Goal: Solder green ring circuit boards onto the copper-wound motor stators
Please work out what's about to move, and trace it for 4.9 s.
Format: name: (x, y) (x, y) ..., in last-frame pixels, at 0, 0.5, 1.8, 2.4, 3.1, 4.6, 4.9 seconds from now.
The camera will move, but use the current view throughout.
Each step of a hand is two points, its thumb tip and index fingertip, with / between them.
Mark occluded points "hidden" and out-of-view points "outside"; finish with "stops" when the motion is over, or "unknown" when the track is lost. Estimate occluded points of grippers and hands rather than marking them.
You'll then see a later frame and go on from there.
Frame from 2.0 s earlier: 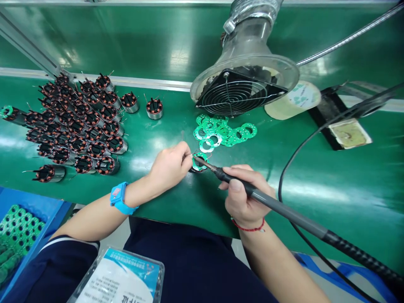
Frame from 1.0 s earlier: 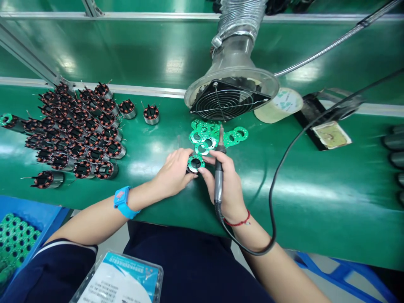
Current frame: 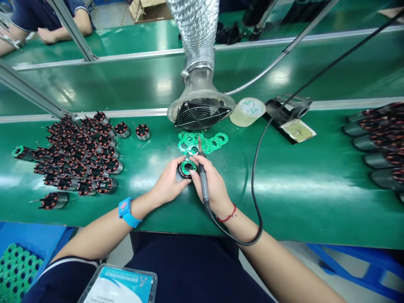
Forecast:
soldering iron: (203, 177) (260, 141) (199, 166) (203, 167) (237, 185) (229, 186) (213, 182)
copper-wound stator with green ring board: (186, 169) (173, 141) (129, 99) stops
copper-wound motor stator: (143, 131) (143, 131) (143, 131) (175, 165) (179, 168) stops
green ring circuit board: (191, 157) (191, 157) (189, 157) (191, 164) (191, 165) (191, 165) (195, 168)
left hand: (189, 179)/(187, 157) (169, 149)/(168, 138) (152, 161)/(154, 156) (176, 176)/(177, 158) (180, 179)/(183, 163) (181, 177)/(183, 162) (184, 178)/(179, 163)
right hand: (192, 171)/(192, 157) (249, 135)/(249, 121) (195, 167)/(188, 162) (195, 171)/(189, 160) (215, 177)/(212, 168) (212, 178)/(206, 164) (198, 175)/(198, 164)

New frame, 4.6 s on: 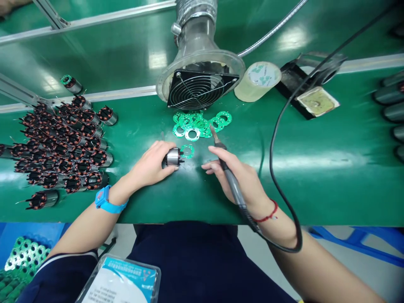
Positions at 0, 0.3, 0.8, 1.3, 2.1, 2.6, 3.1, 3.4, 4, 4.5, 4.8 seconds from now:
soldering iron: (230, 175) (212, 170) (209, 163) (200, 176) (199, 169) (209, 167) (207, 165) (193, 160) (203, 172) (224, 177) (213, 167)
copper-wound motor stator: (174, 157) (171, 157) (177, 164) (178, 170) (182, 163) (183, 163) (182, 164) (178, 160) stops
green ring circuit board: (187, 151) (191, 155) (190, 168) (193, 172) (187, 161) (186, 163) (184, 161) (181, 158) stops
left hand: (177, 167)/(178, 150) (179, 168)/(173, 151) (179, 175)/(182, 157) (168, 165)/(176, 162) (182, 171)/(186, 156) (188, 173)/(195, 163) (184, 177)/(185, 147) (165, 163)/(167, 166) (165, 157)/(166, 161) stops
right hand: (211, 166)/(204, 151) (195, 164)/(194, 151) (189, 162)/(193, 144) (187, 180)/(185, 160) (186, 170)/(184, 152) (195, 167)/(197, 150) (190, 171)/(190, 148) (180, 166)/(175, 148) (188, 166)/(183, 150) (202, 173)/(196, 166) (199, 164)/(196, 146)

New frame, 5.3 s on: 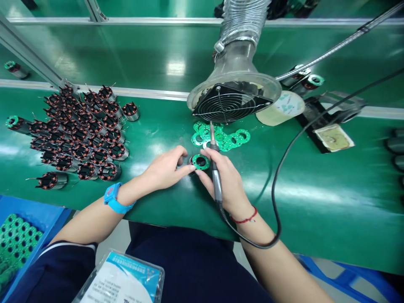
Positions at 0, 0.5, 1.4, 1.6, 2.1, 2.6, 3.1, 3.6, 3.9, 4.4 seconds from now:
soldering iron: (215, 170) (208, 180) (244, 192) (240, 188) (209, 173) (212, 173) (212, 181) (250, 187) (250, 189) (234, 174)
copper-wound motor stator: (198, 162) (193, 169) (192, 168) (192, 167) (194, 166) (194, 167) (193, 167) (196, 167) stops
green ring circuit board: (201, 162) (195, 168) (194, 166) (194, 166) (195, 165) (195, 166) (195, 166) (198, 165) stops
left hand: (191, 168)/(188, 161) (189, 163)/(186, 165) (182, 160)/(181, 162) (182, 160)/(182, 163) (188, 159)/(184, 158) (188, 164)/(189, 167) (188, 159)/(187, 160) stops
right hand: (197, 172)/(201, 150) (192, 177)/(189, 159) (221, 182)/(212, 175) (221, 181)/(216, 169) (196, 173)/(195, 152) (192, 176)/(196, 153) (200, 175)/(195, 159) (231, 181)/(226, 168) (228, 179)/(220, 170) (215, 169)/(223, 148)

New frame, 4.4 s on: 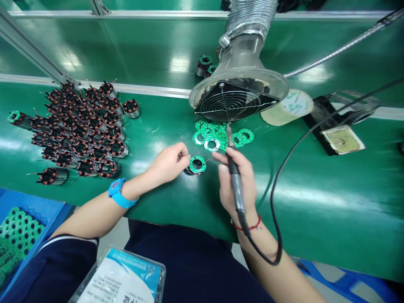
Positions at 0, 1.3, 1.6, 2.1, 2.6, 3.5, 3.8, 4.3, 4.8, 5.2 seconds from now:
soldering iron: (235, 175) (213, 171) (211, 170) (306, 141) (307, 148) (232, 156) (218, 158) (261, 193) (266, 190) (265, 189)
copper-wound motor stator: (196, 166) (205, 167) (208, 168) (172, 117) (145, 68) (117, 60) stops
copper-wound motor stator: (131, 109) (131, 109) (131, 109) (131, 109) (131, 109) (131, 109) (131, 109) (194, 162) (196, 157) (197, 158)
green ring circuit board: (198, 164) (208, 165) (211, 167) (172, 112) (144, 62) (115, 54) stops
green ring circuit board: (211, 144) (211, 144) (211, 144) (211, 144) (211, 144) (211, 144) (207, 153) (211, 157) stops
left hand: (186, 157)/(185, 161) (196, 170)/(197, 151) (196, 171)/(198, 151) (177, 126)/(173, 114) (151, 67)/(144, 64) (161, 152)/(170, 141) (176, 167)/(174, 144) (189, 169)/(199, 155) (195, 166)/(203, 149) (195, 167)/(204, 150)
right hand: (216, 169)/(225, 148) (196, 169)/(203, 152) (196, 168)/(199, 153) (292, 134)/(294, 119) (298, 132)/(293, 121) (220, 158)/(224, 144) (210, 161)/(209, 148) (233, 178)/(232, 166) (240, 177)/(234, 173) (239, 177)/(234, 171)

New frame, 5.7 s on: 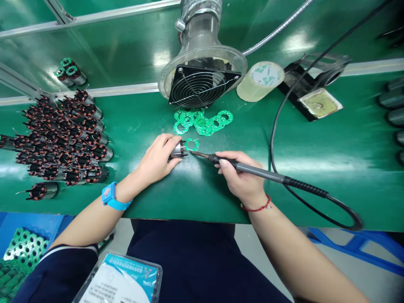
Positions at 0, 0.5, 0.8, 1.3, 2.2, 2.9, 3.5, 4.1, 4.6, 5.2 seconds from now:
soldering iron: (243, 167) (235, 167) (218, 164) (202, 157) (189, 150) (204, 157) (207, 159) (192, 153) (192, 165) (218, 165)
copper-wound motor stator: (177, 149) (177, 150) (173, 153) (177, 159) (178, 155) (184, 156) (183, 156) (175, 155) (172, 157) (175, 156)
green ring circuit board: (192, 145) (192, 145) (196, 152) (192, 157) (185, 150) (188, 155) (187, 155) (180, 154) (177, 154) (180, 153)
left hand: (179, 158)/(183, 140) (179, 159)/(184, 142) (182, 163)/(178, 146) (176, 168)/(184, 153) (179, 162)/(184, 147) (189, 161)/(190, 149) (186, 159)/(191, 148) (170, 154)/(171, 157) (169, 152)/(167, 155) (168, 150)/(167, 153)
right hand: (218, 160)/(214, 157) (215, 160)/(214, 143) (198, 159)/(201, 147) (181, 166)/(188, 144) (181, 155)/(176, 140) (192, 160)/(189, 141) (191, 161)/(194, 145) (176, 162)/(174, 144) (183, 163)/(170, 152) (204, 162)/(196, 156)

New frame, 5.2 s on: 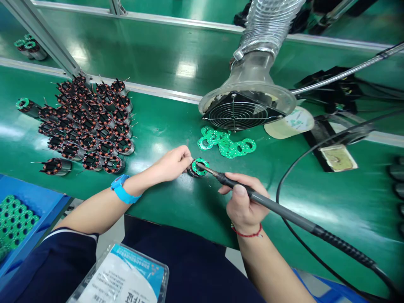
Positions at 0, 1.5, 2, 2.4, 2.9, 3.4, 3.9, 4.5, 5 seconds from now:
soldering iron: (247, 191) (211, 179) (228, 182) (246, 191) (228, 178) (224, 172) (213, 180) (214, 173) (219, 175)
right hand: (233, 184)/(225, 176) (197, 177)/(197, 160) (211, 176)/(215, 159) (230, 185)/(224, 176) (211, 173)/(215, 153) (203, 175)/(213, 153) (200, 177)/(198, 160) (193, 173)/(204, 153) (202, 173)/(206, 155)

